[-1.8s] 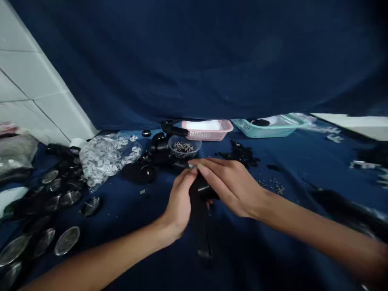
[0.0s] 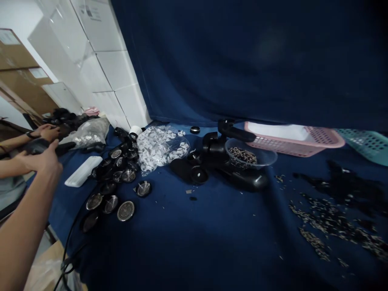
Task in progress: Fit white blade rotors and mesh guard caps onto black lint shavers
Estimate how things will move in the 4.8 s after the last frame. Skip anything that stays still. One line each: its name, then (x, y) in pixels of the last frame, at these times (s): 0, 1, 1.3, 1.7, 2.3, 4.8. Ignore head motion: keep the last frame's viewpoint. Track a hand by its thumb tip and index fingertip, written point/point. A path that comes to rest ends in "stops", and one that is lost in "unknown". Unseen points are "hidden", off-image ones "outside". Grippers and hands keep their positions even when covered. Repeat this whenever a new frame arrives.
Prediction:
black lint shaver: (189, 172) (189, 172) (189, 172) (193, 174) (209, 194) outside

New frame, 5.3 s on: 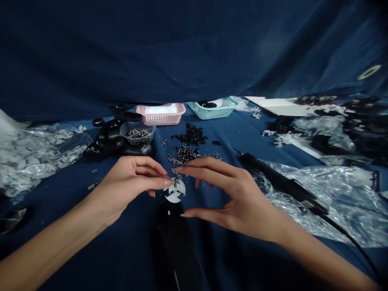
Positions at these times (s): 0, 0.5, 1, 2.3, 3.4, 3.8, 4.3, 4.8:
black lint shaver: (178, 247) (178, 247) (178, 247) (152, 235) (155, 232) (153, 247) (148, 246) (144, 243)
white blade rotor: (175, 191) (181, 197) (195, 178) (169, 202) (169, 206) (166, 208) (164, 209) (160, 207)
left hand: (176, 186)/(171, 177) (183, 190)/(169, 185) (177, 215)/(172, 182) (153, 190)/(161, 194) (153, 196)/(162, 198) (156, 197)/(162, 198) (153, 193)/(164, 209) (152, 188)/(163, 212)
right hand: (183, 214)/(175, 172) (178, 209)/(174, 184) (198, 186)/(190, 168) (175, 213)/(167, 191) (170, 223)/(166, 193) (168, 220)/(165, 196) (185, 205)/(170, 195) (193, 204)/(173, 204)

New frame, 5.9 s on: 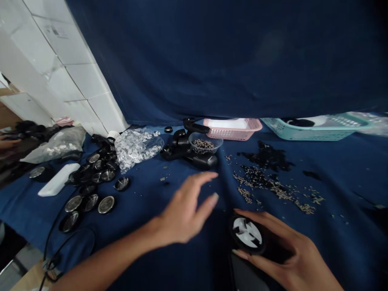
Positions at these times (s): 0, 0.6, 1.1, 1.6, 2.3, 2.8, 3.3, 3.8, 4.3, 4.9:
black lint shaver: (249, 263) (255, 276) (258, 276) (258, 276) (235, 241) (219, 230) (223, 231) (224, 234) (224, 232) (218, 242)
white blade rotor: (247, 233) (245, 231) (246, 229) (246, 229) (242, 210) (236, 209) hidden hidden hidden hidden
round mesh guard cap with black rim: (122, 184) (129, 178) (278, 209) (309, 216) (280, 221) (249, 212) (243, 214) (244, 216) (240, 210) (242, 213)
left hand: (210, 195)/(209, 178) (133, 184)/(135, 175) (285, 208)/(281, 194) (267, 247)/(256, 202) (240, 215)/(238, 207) (228, 191)/(236, 202) (229, 193)/(238, 209) (230, 195)/(235, 204) (227, 195)/(230, 202) (221, 191)/(238, 208)
right hand: (236, 247)/(234, 214) (238, 247)/(237, 202) (269, 260)/(294, 192) (295, 236)/(294, 190) (281, 244)/(270, 200) (252, 233)/(244, 193) (245, 237)/(239, 195) (244, 240)/(238, 196) (240, 225)/(239, 207) (246, 230)/(226, 195)

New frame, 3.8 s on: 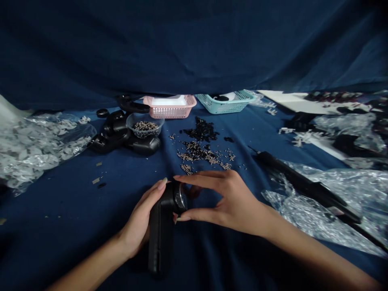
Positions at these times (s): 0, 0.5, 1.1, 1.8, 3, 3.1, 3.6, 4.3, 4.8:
black lint shaver: (162, 226) (161, 227) (155, 243) (139, 252) (136, 270) (132, 272) (147, 260) (142, 236) (145, 224)
round mesh guard cap with black rim: (181, 197) (177, 194) (177, 203) (170, 211) (160, 224) (161, 223) (158, 224) (157, 210) (163, 215)
left hand: (167, 180)/(175, 185) (162, 182)/(170, 186) (159, 178)/(174, 191) (157, 179)/(173, 202) (155, 187)/(171, 209) (155, 188)/(173, 210) (152, 185)/(169, 202) (140, 191)/(155, 186) (159, 225)/(159, 189)
right hand: (181, 223)/(174, 178) (173, 215)/(175, 191) (178, 219)/(159, 184) (179, 234)/(153, 192) (180, 240)/(148, 206) (181, 239)/(150, 204) (171, 247)/(149, 196) (158, 237)/(164, 199) (161, 214)/(167, 200)

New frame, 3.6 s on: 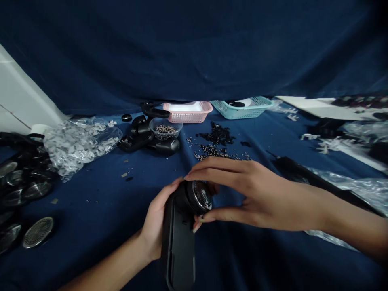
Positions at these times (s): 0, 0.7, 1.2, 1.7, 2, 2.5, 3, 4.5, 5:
black lint shaver: (181, 234) (180, 211) (185, 200) (197, 213) (176, 196) (187, 236) (201, 214) (184, 227) (218, 221)
round mesh guard cap with black rim: (199, 196) (197, 187) (203, 189) (214, 204) (199, 189) (215, 210) (222, 204) (217, 198) (222, 208)
left hand: (180, 177)/(195, 192) (176, 178)/(185, 177) (193, 205)/(195, 175) (201, 223)/(211, 197) (186, 191)/(187, 169) (190, 185)/(199, 187) (208, 215)/(215, 189) (195, 179)/(209, 197) (220, 170)/(216, 187)
right hand: (205, 222)/(183, 182) (195, 212)/(195, 185) (200, 191)/(198, 186) (197, 172)/(200, 205) (214, 221)/(193, 163) (221, 248)/(201, 186) (213, 188)/(226, 217) (213, 229)/(197, 179) unknown

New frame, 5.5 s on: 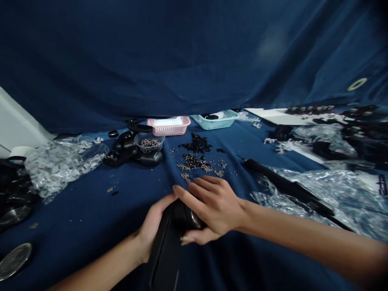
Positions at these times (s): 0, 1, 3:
black lint shaver: (167, 244) (174, 220) (183, 227)
round mesh guard cap with black rim: (194, 217) (186, 189) (187, 204)
left hand: (178, 191)/(186, 215) (173, 174)/(187, 183) (178, 186)/(186, 198)
right hand: (178, 243)/(172, 191) (182, 208)/(181, 176) (183, 238)/(176, 188)

